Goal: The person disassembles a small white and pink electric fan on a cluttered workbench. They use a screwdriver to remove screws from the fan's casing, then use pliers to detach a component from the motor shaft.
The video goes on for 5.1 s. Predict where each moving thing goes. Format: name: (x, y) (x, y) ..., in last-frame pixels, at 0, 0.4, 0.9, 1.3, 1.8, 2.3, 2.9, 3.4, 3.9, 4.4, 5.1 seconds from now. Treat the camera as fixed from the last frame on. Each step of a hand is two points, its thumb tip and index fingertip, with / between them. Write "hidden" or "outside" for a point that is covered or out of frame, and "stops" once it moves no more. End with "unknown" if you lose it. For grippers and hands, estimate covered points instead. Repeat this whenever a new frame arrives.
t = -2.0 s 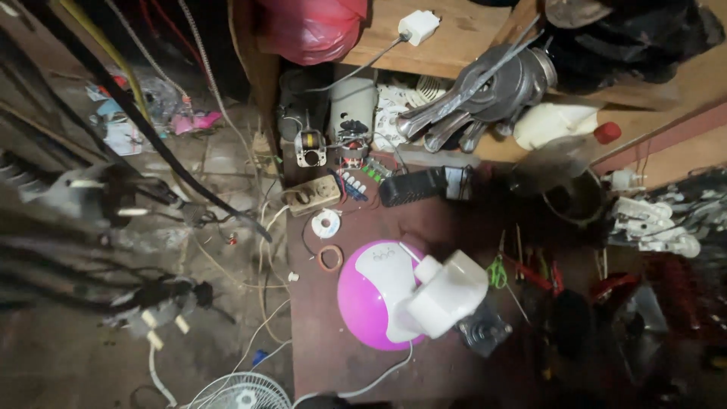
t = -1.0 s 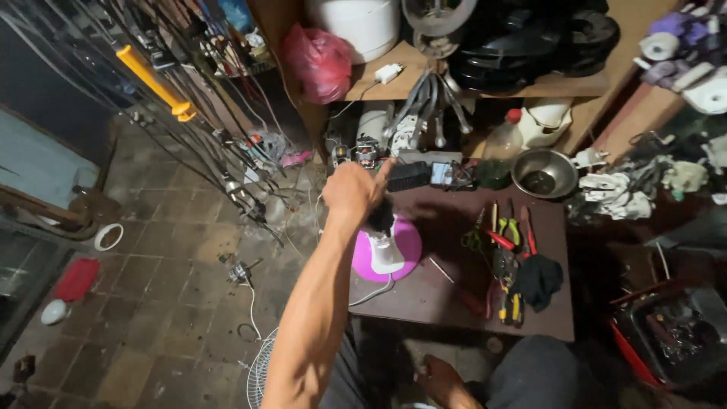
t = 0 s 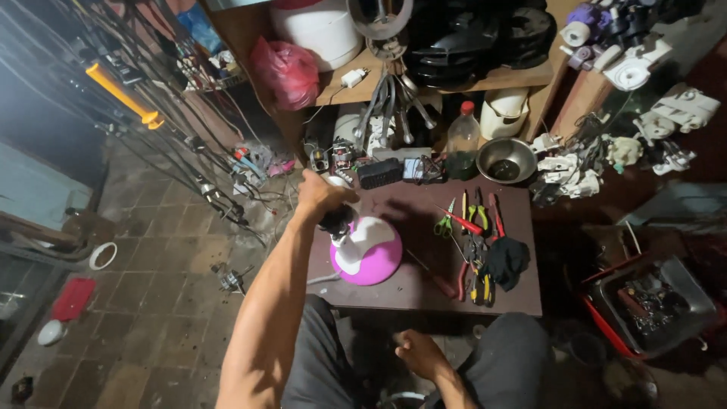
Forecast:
left hand: (357, 198)/(315, 181) (348, 217)/(329, 220) (334, 215)/(326, 188) (330, 217)/(324, 194) (338, 215)/(311, 186) (334, 258)/(327, 232) (338, 241)/(338, 226) (338, 239)/(337, 236) (340, 236)/(338, 234) (334, 232)/(335, 226) (337, 234)/(335, 223)
right hand: (400, 350)/(400, 344) (394, 352)/(397, 339) (393, 354)/(392, 346) (392, 354)/(396, 343) (388, 352)/(389, 345) (353, 285)/(357, 269) (347, 237)/(353, 219) (349, 188)/(344, 185) (348, 189)/(349, 190) (353, 178)/(345, 181) (352, 190)/(355, 193)

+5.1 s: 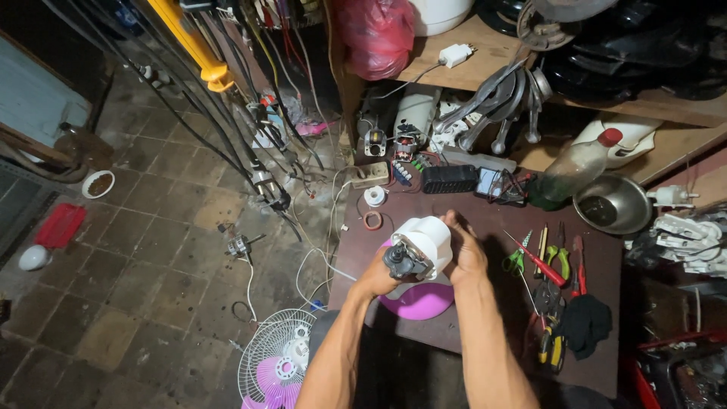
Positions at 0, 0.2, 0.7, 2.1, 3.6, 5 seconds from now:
slim red tester screwdriver: (542, 266) (542, 266) (542, 266) (542, 266) (542, 266) (523, 250)
left hand: (424, 275)/(421, 257) (424, 274)/(420, 255) (424, 277)/(420, 251) (430, 273)/(425, 257) (422, 258)/(399, 237) (430, 271)/(410, 244)
right hand: (450, 218)/(449, 220) (448, 214)/(449, 219) (449, 213)/(451, 221) (444, 216)/(443, 210) (517, 349)/(517, 335) (517, 263)/(532, 244)

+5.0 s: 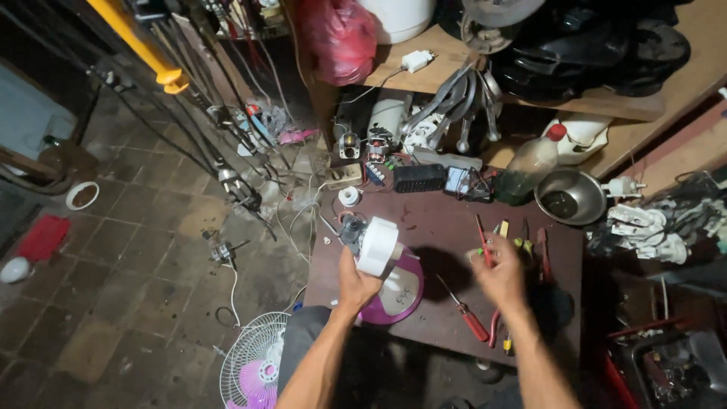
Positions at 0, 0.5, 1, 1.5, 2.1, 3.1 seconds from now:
white and pink fan body: (379, 261) (382, 259) (393, 260) (392, 262) (380, 261) (401, 265)
left hand: (389, 263)/(369, 238) (365, 261)/(360, 243) (354, 257)/(355, 238) (349, 252)/(356, 238) (340, 255)/(351, 249) (303, 224)/(304, 223)
right hand: (472, 254)/(487, 236) (369, 261)/(369, 259) (368, 266)/(367, 262) (383, 278)/(380, 273) (377, 271)/(372, 264) (425, 345)/(426, 338)

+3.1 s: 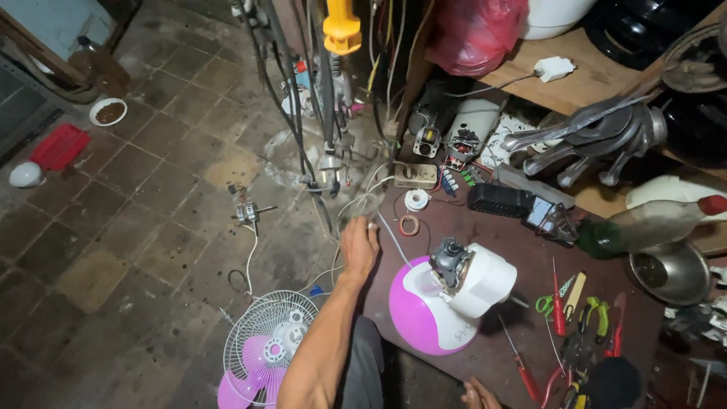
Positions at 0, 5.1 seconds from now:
small white solder spool: (417, 200) (556, 203)
copper wire coil: (409, 225) (550, 209)
left hand: (374, 227)/(374, 225) (470, 384)/(458, 355)
right hand: (471, 389)/(469, 378) (565, 207)/(564, 217)

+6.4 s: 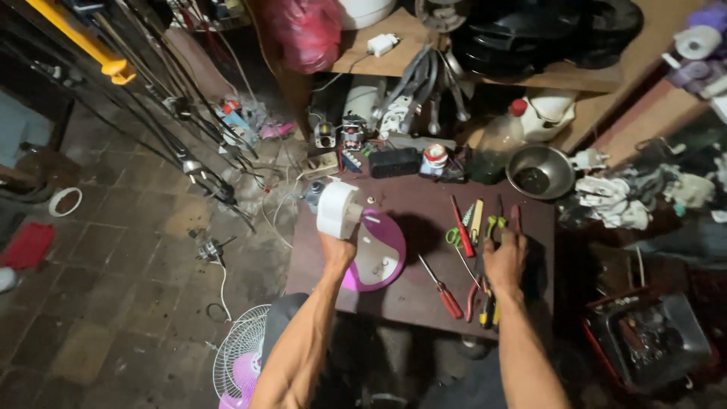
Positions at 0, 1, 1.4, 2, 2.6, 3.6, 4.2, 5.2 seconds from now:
green-handled long-nose pliers: (498, 226) (446, 276) (380, 261) (379, 251) stops
left hand: (357, 218)/(334, 201) (348, 254)/(316, 227) (349, 244)/(312, 214) (348, 238)/(317, 211) stops
right hand: (487, 240)/(501, 231) (443, 290)/(443, 279) (378, 277)/(375, 275) (374, 264)/(373, 260) (380, 242)/(376, 261) (377, 271)/(374, 266) (377, 262)/(373, 262) (372, 263)/(379, 270)

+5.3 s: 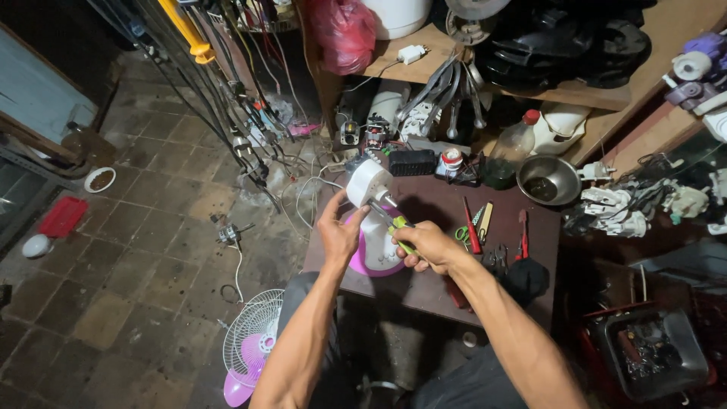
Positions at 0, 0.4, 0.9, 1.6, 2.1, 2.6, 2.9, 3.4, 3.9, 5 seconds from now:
left hand: (369, 208)/(349, 189) (367, 208)/(341, 189) (393, 221)/(400, 208) (391, 232)/(397, 212) (389, 229)/(396, 227) (399, 216)/(397, 232) (398, 220)/(394, 232) (395, 224)/(397, 227) (405, 221)/(401, 225) (398, 221)/(399, 228)
right hand: (391, 234)/(396, 242) (396, 245)/(410, 228) (405, 232)/(412, 210) (417, 217)/(405, 245) (395, 253)/(418, 218) (409, 244)/(407, 222) (414, 225)/(414, 228) (398, 241)/(409, 238) (394, 256)/(412, 221) (404, 262)/(425, 226)

